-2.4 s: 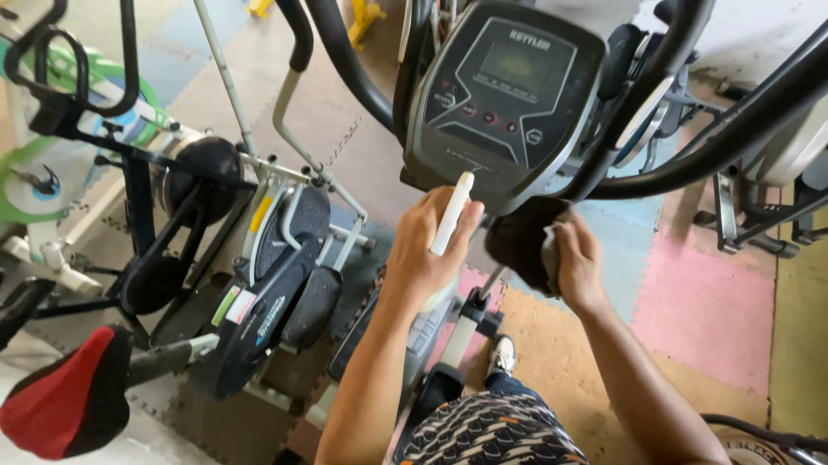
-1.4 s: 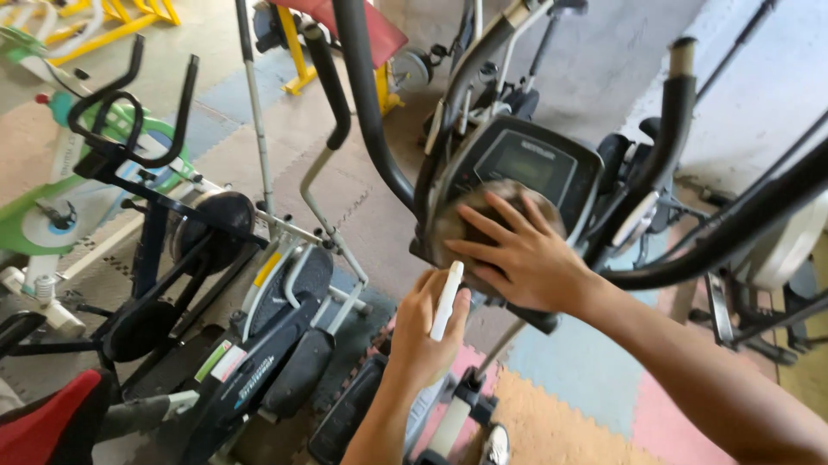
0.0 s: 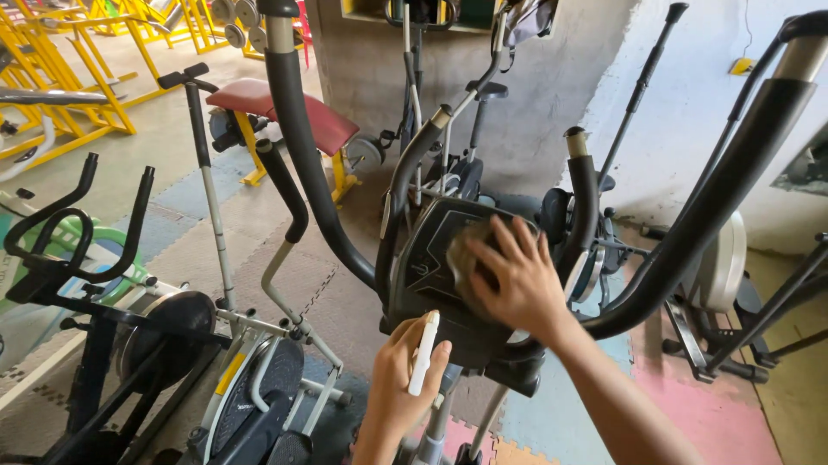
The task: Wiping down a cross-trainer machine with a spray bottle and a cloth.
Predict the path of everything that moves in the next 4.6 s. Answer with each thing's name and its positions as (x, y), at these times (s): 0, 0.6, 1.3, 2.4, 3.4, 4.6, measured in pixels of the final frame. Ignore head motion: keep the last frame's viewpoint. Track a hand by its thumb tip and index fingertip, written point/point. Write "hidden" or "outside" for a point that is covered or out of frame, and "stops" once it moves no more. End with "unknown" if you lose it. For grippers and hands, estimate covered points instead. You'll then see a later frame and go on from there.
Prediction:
spray bottle with white trigger: (419, 368) (430, 374) (426, 387) (391, 447) outside outside
brown cleaning cloth: (481, 265) (509, 274) (499, 238) (431, 336) (434, 384) (418, 381)
left hand: (444, 342)/(434, 313) (452, 345)/(446, 315) (445, 352)/(438, 327) (408, 406)/(398, 387) (479, 442)/(463, 428) outside/(382, 458)
right hand: (473, 280)/(469, 240) (503, 276)/(522, 238) (480, 237)/(487, 200) (410, 368)/(392, 349) (434, 390)/(414, 365) (427, 425)/(425, 411)

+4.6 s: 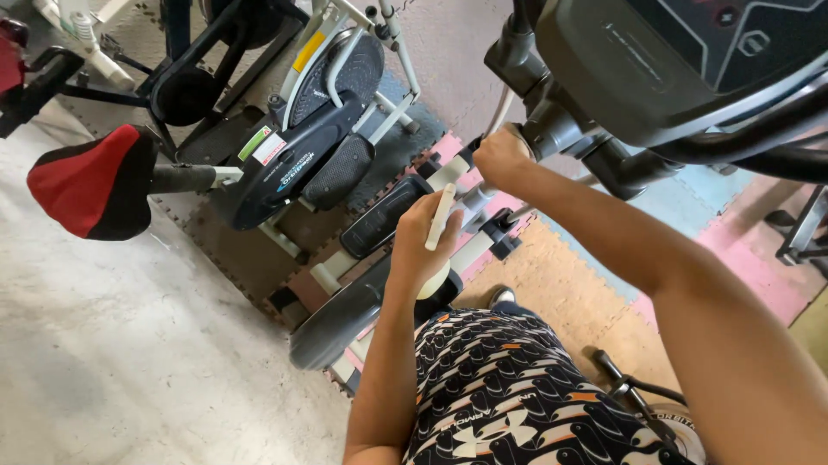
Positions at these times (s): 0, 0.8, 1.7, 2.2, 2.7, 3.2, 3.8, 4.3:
spray bottle with white trigger: (436, 242) (425, 300) (348, 377) (296, 386) (298, 364) (297, 373) (280, 370) (285, 361)
brown cleaning cloth: (507, 136) (452, 235) (393, 290) (321, 314) (324, 318) (314, 355) (341, 320) (341, 316)
left hand: (459, 213)/(451, 194) (433, 282)/(406, 264) (340, 352)/(322, 354) (290, 361)/(292, 362) (295, 358)/(299, 359) (293, 361)/(295, 361) (278, 357)/(282, 357) (283, 352)/(285, 354)
right hand: (497, 182)/(500, 169) (443, 232)/(444, 219) (378, 292)/(380, 283) (309, 314)/(315, 305) (309, 312)/(317, 309) (309, 356)/(313, 354) (324, 330)/(327, 329) (332, 319)/(340, 319)

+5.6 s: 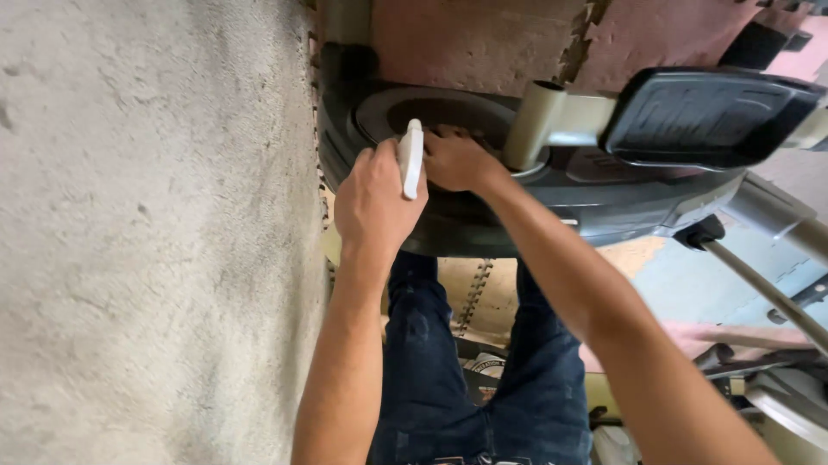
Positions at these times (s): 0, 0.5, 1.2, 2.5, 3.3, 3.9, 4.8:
spray bottle with white trigger: (399, 178) (504, 212) (566, 203) (557, 207) (483, 167) (493, 166) (440, 121)
brown cleaning cloth: (453, 136) (617, 99) (689, 112) (674, 105) (546, 135) (550, 136) (519, 117)
black cross-trainer pedal: (709, 119) (709, 119) (737, 127) (729, 120) (633, 90) stops
left hand: (419, 165)/(398, 158) (541, 194)/(511, 158) (614, 152)/(552, 116) (611, 154)/(587, 127) (519, 149)/(496, 109) (528, 145)/(511, 105) (472, 123)/(492, 75)
right hand: (415, 160)/(417, 137) (608, 99)/(623, 71) (661, 97)/(709, 71) (646, 86)/(690, 65) (517, 152)/(497, 137) (516, 151)/(501, 138) (507, 127)/(496, 117)

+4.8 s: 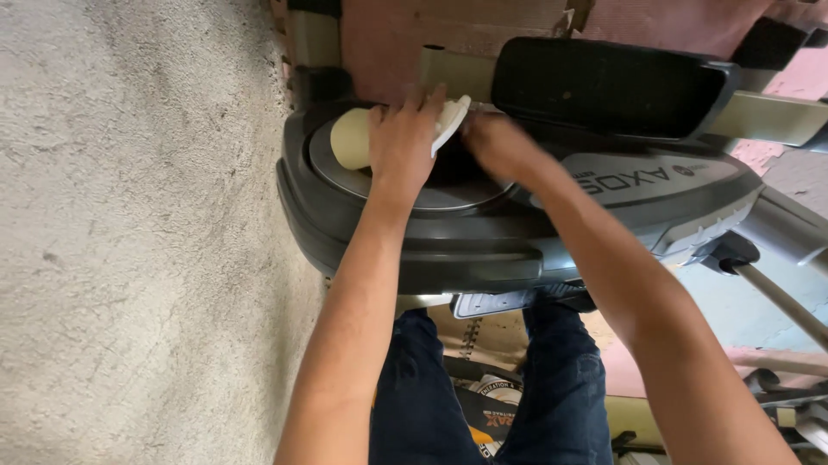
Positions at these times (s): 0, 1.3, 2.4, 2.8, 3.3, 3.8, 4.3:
spray bottle with white trigger: (388, 134) (402, 131) (434, 131) (433, 118) (452, 120) (438, 123) (439, 121)
brown cleaning cloth: (481, 125) (522, 85) (555, 59) (570, 72) (628, 80) (525, 60) (576, 60)
left hand: (423, 135)/(438, 84) (437, 134)/(452, 91) (461, 145)/(485, 103) (469, 126)/(491, 107) (496, 121)/(499, 103) (480, 129)/(485, 70) (481, 126)/(491, 85)
right hand: (469, 137)/(459, 126) (536, 98)/(522, 79) (556, 83)/(570, 53) (556, 104)/(539, 93) (615, 97)/(629, 60) (514, 103)/(509, 92) (555, 99)/(542, 72)

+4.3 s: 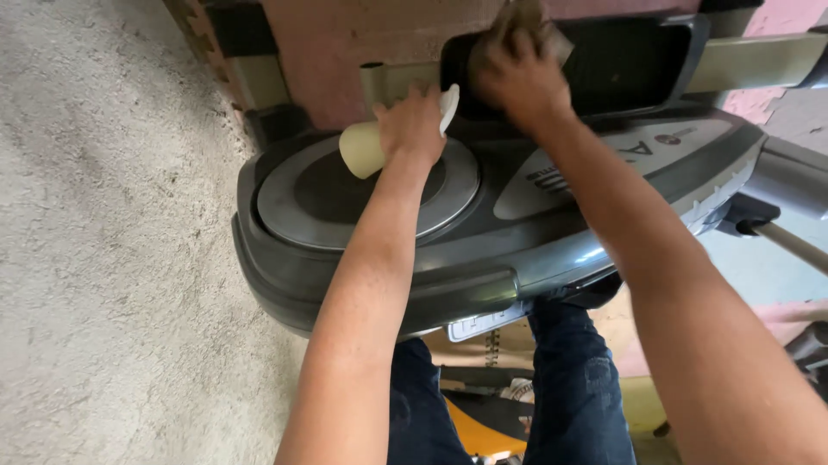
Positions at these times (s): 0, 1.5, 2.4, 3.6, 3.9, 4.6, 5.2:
spray bottle with white trigger: (388, 139) (402, 129) (433, 128) (423, 136) (420, 133) (431, 137) (435, 135)
brown cleaning cloth: (520, 46) (537, 58) (599, 73) (565, 97) (508, 103) (547, 117) (572, 62)
left hand: (433, 136)/(434, 92) (441, 125)/(449, 93) (470, 146)/(490, 100) (462, 141)/(478, 110) (462, 129)/(474, 99) (468, 141)/(486, 109) (470, 142)/(490, 109)
right hand: (508, 91)/(488, 66) (493, 95)/(498, 44) (598, 101)/(583, 65) (556, 117)/(547, 94) (505, 116)/(509, 92) (527, 128)/(537, 106) (570, 86)/(560, 52)

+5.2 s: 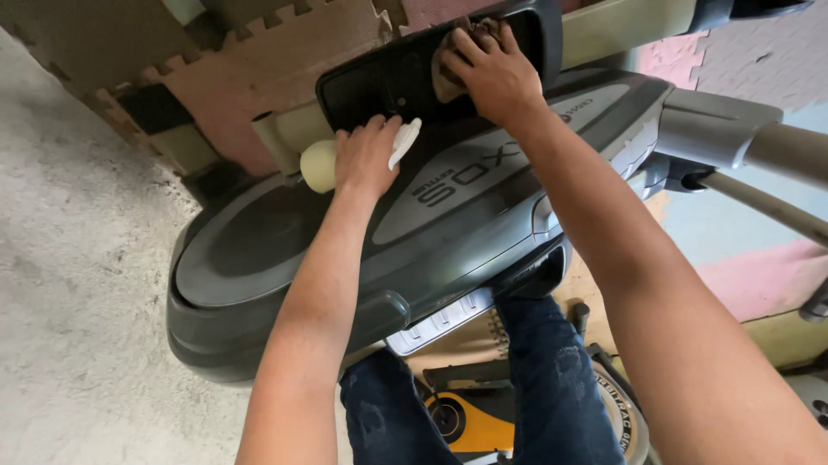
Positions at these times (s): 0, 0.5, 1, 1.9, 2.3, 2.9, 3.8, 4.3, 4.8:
spray bottle with white trigger: (349, 159) (354, 154) (363, 149) (431, 130) (453, 129) (471, 127) (555, 133) (593, 96) (597, 100)
brown cleaning cloth: (463, 57) (474, 56) (482, 18) (522, 12) (611, 27) (648, 31) (728, 5) outside outside
left hand: (386, 157)/(396, 121) (396, 148)/(404, 105) (406, 146)/(412, 99) (477, 135)/(488, 86) (495, 137)/(512, 87) (513, 136)/(531, 89) (610, 132)/(621, 94) (647, 87)/(661, 38) (642, 100)/(674, 28)
right hand: (470, 80)/(447, 51) (469, 78)/(481, 39) (486, 26)/(484, 6) (529, 51)/outside (629, 33)/(620, 12) (604, 60)/outside (714, 46)/outside (713, 17)/outside outside

